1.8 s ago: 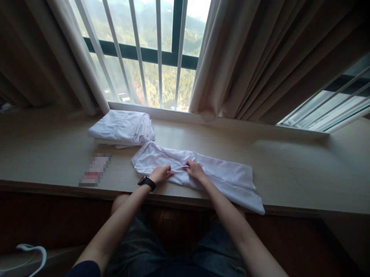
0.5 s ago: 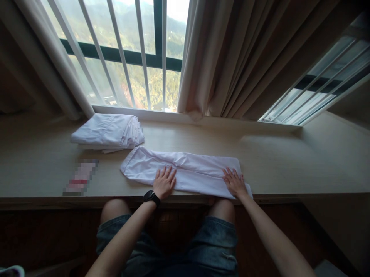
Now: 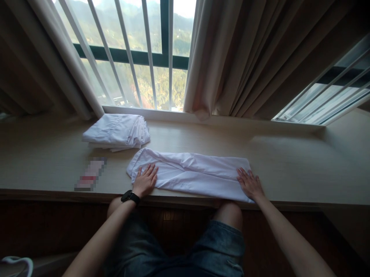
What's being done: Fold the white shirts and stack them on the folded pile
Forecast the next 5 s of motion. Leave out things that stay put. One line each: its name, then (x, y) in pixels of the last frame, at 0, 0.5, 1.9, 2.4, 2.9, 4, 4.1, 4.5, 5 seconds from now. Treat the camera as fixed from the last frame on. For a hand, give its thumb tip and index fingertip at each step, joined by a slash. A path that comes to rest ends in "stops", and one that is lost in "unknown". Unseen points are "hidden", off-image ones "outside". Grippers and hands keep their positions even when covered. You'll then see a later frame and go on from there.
left hand: (156, 176)/(159, 167) (167, 158)/(172, 150) (186, 159)/(186, 152) (187, 158)/(186, 152) (187, 158)/(186, 153) (182, 180)/(180, 179) (182, 179)/(180, 180) (182, 180)/(180, 180) (181, 186)/(183, 187)
right hand: (239, 178)/(238, 170) (228, 172)/(225, 164) (254, 163)/(254, 162) (258, 176)/(257, 176) (250, 175)/(250, 173) (210, 169)/(212, 164) (206, 169)/(206, 164) (205, 159)/(204, 156) (221, 190)/(221, 190)

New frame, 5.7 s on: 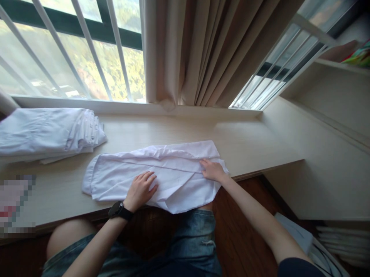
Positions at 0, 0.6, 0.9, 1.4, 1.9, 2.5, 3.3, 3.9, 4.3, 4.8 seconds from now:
white shirt: (160, 175) (159, 174) (161, 175) (165, 177) (162, 176) (161, 176) (161, 177) (165, 175) (169, 168) (164, 168)
left hand: (158, 185)/(159, 178) (168, 198)/(174, 189) (169, 200)/(174, 191) (166, 206)/(173, 196) (165, 209)/(172, 200) (162, 207)/(171, 201) (169, 185)/(173, 177) (151, 202)/(159, 196) (132, 186)/(127, 191) (150, 186)/(156, 177)
right hand: (204, 171)/(200, 163) (217, 159)/(218, 158) unknown

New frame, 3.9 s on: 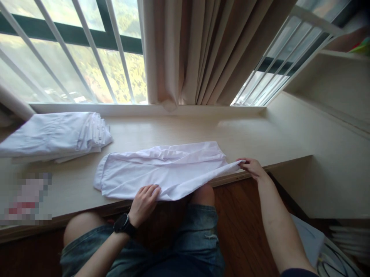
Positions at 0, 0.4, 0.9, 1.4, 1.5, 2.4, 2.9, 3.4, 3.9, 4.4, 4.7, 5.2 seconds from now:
white shirt: (166, 172) (171, 165) (166, 166) (164, 166) (164, 167) (164, 168) (164, 166) (162, 167) (164, 161) (162, 167) stops
left hand: (154, 197)/(161, 192) (136, 182)/(132, 187) (153, 182)/(158, 174) (168, 182)/(172, 174) (168, 182)/(172, 174) (166, 179)/(167, 169) (164, 179)/(166, 169) (160, 156)/(165, 142) (157, 140)/(157, 141) (158, 152)/(159, 152) (157, 153)/(157, 152) (155, 160)/(155, 150)
right hand: (237, 165)/(236, 161) (230, 158)/(231, 158) (222, 155)/(222, 149) (201, 145)/(202, 146) (204, 145)/(206, 145) (230, 174)/(227, 167) (202, 153)/(198, 150) (204, 162)/(197, 160) (230, 140)/(226, 134) (232, 162)/(226, 155) (230, 168)/(223, 163) (230, 171)/(225, 165)

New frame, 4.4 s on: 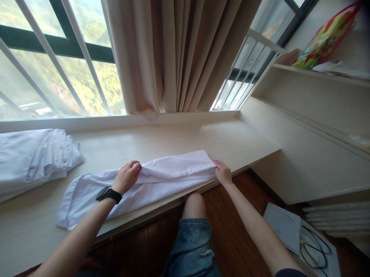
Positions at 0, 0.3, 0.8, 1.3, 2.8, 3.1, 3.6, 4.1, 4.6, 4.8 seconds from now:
white shirt: (147, 185) (147, 185) (147, 184) (148, 184) (149, 178) (149, 175) (148, 174) (150, 174) stops
left hand: (141, 169)/(142, 168) (139, 169)/(140, 168) (138, 178)/(137, 166) (147, 173)/(152, 167) (154, 190)/(158, 184) (152, 189)/(155, 182) (117, 180)/(126, 167) (98, 177)/(102, 167) (96, 177)/(98, 169) (86, 178)/(91, 172)
right hand: (218, 167)/(212, 161) (217, 174)/(210, 169) (218, 176)/(213, 171) (213, 163)/(208, 157) (208, 153)/(210, 153) (201, 127)/(203, 129) (192, 143)/(193, 140) (200, 157)/(198, 152) (193, 156)/(190, 151) (178, 159)/(177, 156)

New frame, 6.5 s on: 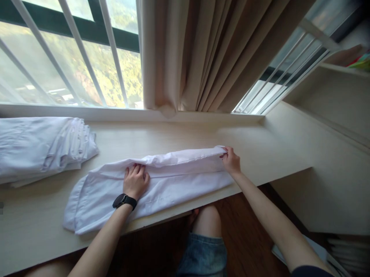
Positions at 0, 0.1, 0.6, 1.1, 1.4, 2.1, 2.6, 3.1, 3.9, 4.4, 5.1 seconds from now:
white shirt: (157, 185) (156, 185) (156, 186) (155, 186) (154, 186) (157, 187) (160, 186) (166, 184) (166, 184) (167, 184) (170, 186)
left hand: (147, 173)/(147, 167) (147, 173)/(146, 170) (146, 173)/(143, 170) (150, 170)/(154, 170) (154, 180)/(158, 174) (168, 185)/(169, 174) (163, 184)/(166, 176) (123, 183)/(122, 171) (135, 182)/(131, 171) (162, 188)/(160, 175) (161, 190)/(158, 178)
right hand: (225, 155)/(222, 150) (225, 163)/(220, 158) (223, 175)/(217, 167) (224, 178)/(217, 169) (224, 172)/(220, 168) (221, 158)/(222, 157) (221, 160)/(221, 155) (203, 170)/(200, 163) (221, 168)/(220, 162) (219, 165)/(224, 165) (230, 157)/(231, 162)

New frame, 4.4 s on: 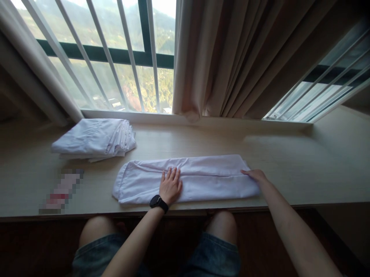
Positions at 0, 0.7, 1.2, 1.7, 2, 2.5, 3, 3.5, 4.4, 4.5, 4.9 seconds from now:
white shirt: (186, 179) (188, 179) (186, 184) (167, 182) (166, 178) stops
left hand: (182, 180)/(181, 169) (180, 182)/(179, 172) (179, 184)/(181, 173) (179, 185)/(180, 172) (173, 183)/(176, 174) (173, 179)/(175, 173) (164, 184)/(165, 181) (169, 187)/(169, 189) (178, 178)/(173, 173) (178, 178)/(175, 171) (182, 173)/(180, 168)
right hand: (242, 171)/(247, 172) (254, 163)/(255, 169) (256, 188)/(256, 193) (197, 166)/(199, 168) (175, 173)/(176, 172) (182, 181)/(183, 170) (178, 175)/(180, 171) (176, 176)/(173, 174) (202, 182)/(204, 174) (204, 185)/(207, 177) (212, 193)/(212, 182)

